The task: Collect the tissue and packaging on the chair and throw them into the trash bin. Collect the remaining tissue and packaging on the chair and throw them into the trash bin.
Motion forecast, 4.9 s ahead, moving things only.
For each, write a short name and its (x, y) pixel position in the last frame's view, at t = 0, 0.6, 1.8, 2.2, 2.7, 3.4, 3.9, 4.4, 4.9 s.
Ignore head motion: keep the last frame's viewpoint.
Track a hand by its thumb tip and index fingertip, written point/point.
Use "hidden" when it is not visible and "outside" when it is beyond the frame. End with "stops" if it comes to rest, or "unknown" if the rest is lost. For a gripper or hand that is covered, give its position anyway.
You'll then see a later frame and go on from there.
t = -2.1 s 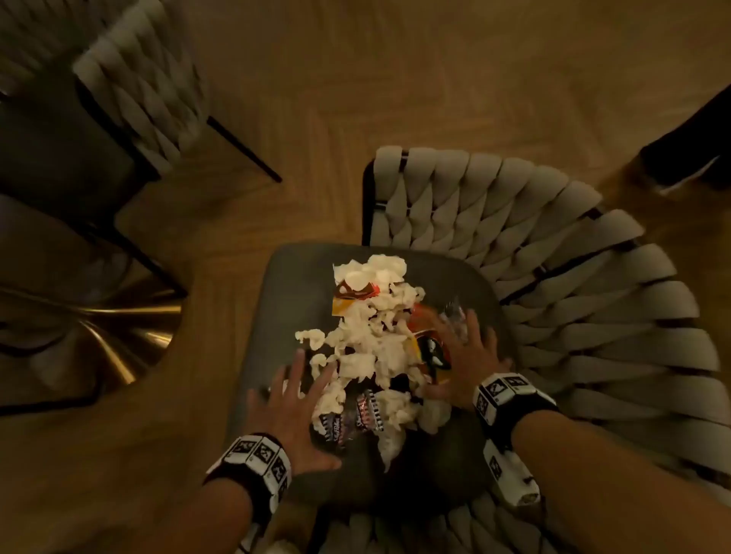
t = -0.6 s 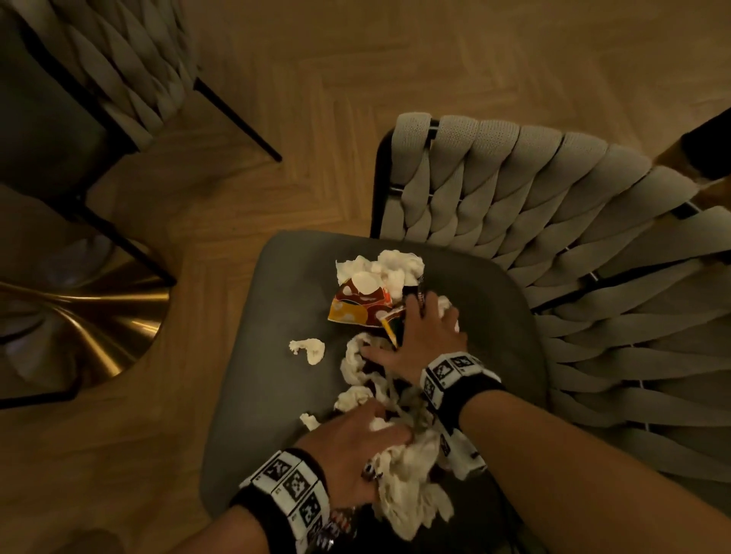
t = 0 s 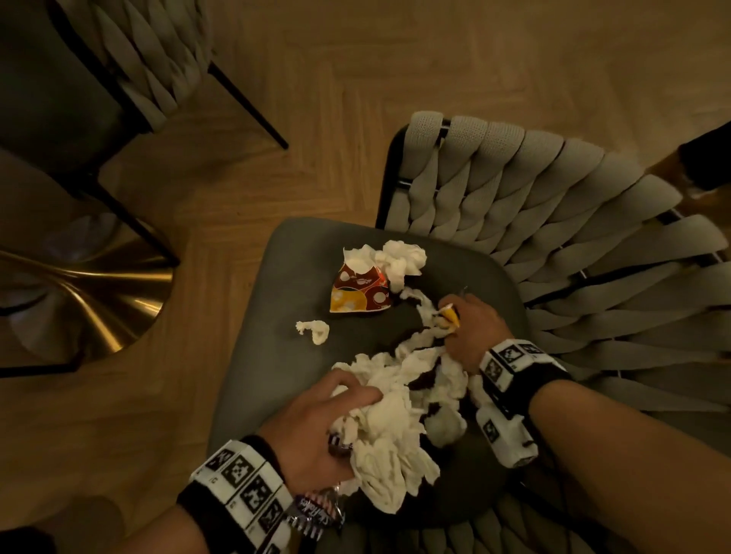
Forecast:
large wad of tissues with dark candy wrapper: (383, 432) hidden outside outside outside outside stops
orange and black wrapper: (449, 316) (381, 325) outside hidden hidden hidden hidden hidden hidden
small bunch of crumpled white tissues: hidden (444, 407) (444, 407) (444, 407) (444, 407) (444, 407) (444, 407) (444, 407) (429, 410)
right hand: (449, 337)/(437, 310) (308, 399)/(289, 332) outside outside outside outside outside (472, 450)/(464, 402) (435, 433)/(433, 388)

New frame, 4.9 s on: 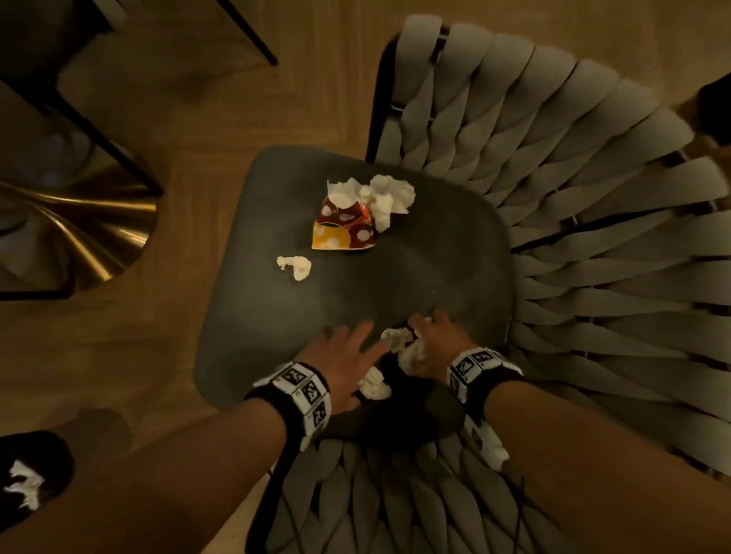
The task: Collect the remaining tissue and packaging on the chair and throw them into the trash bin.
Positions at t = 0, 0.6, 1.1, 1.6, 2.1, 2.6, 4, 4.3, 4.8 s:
red and yellow snack packet: (343, 226) (343, 226) (343, 226) (319, 242) (310, 267) outside outside stops
small bunch of crumpled white tissues: (405, 347) (391, 202) (352, 221) (350, 233) (380, 263) (203, 273) outside outside (10, 493)
left hand: (355, 401)/(387, 338) (367, 350)/(376, 332) (317, 284)/(289, 246) (333, 273)/(313, 256) (309, 268)/(304, 260) outside outside outside outside
right hand: (409, 368)/(411, 327) (391, 226)/(388, 181) (345, 252)/(332, 188) (334, 251)/(335, 219) (355, 271)/(352, 246) (157, 294)/(112, 267) outside outside outside

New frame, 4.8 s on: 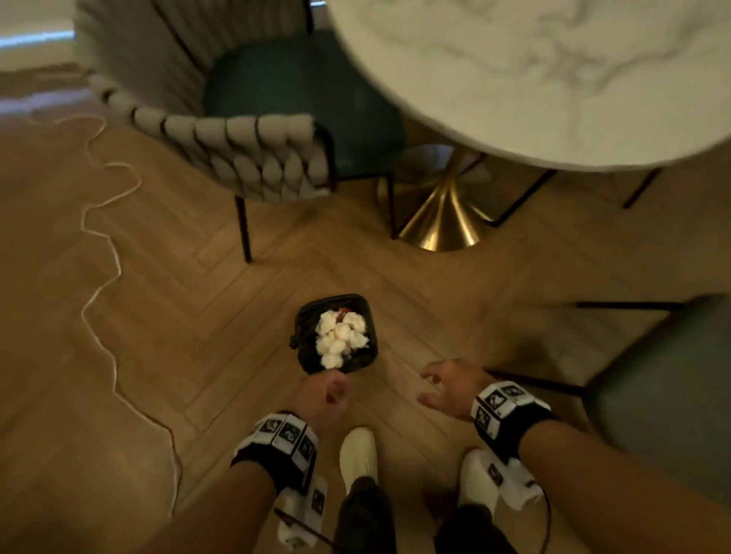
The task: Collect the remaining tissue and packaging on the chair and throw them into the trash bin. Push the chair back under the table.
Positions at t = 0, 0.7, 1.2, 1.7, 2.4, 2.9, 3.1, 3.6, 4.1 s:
gray chair with woven backrest: (674, 394) (674, 394) (674, 394) outside outside outside outside outside (706, 392)
left hand: (346, 399)/(348, 389) outside outside outside outside outside outside outside outside/(641, 503)
right hand: (413, 396)/(419, 373) outside outside outside outside outside outside outside outside

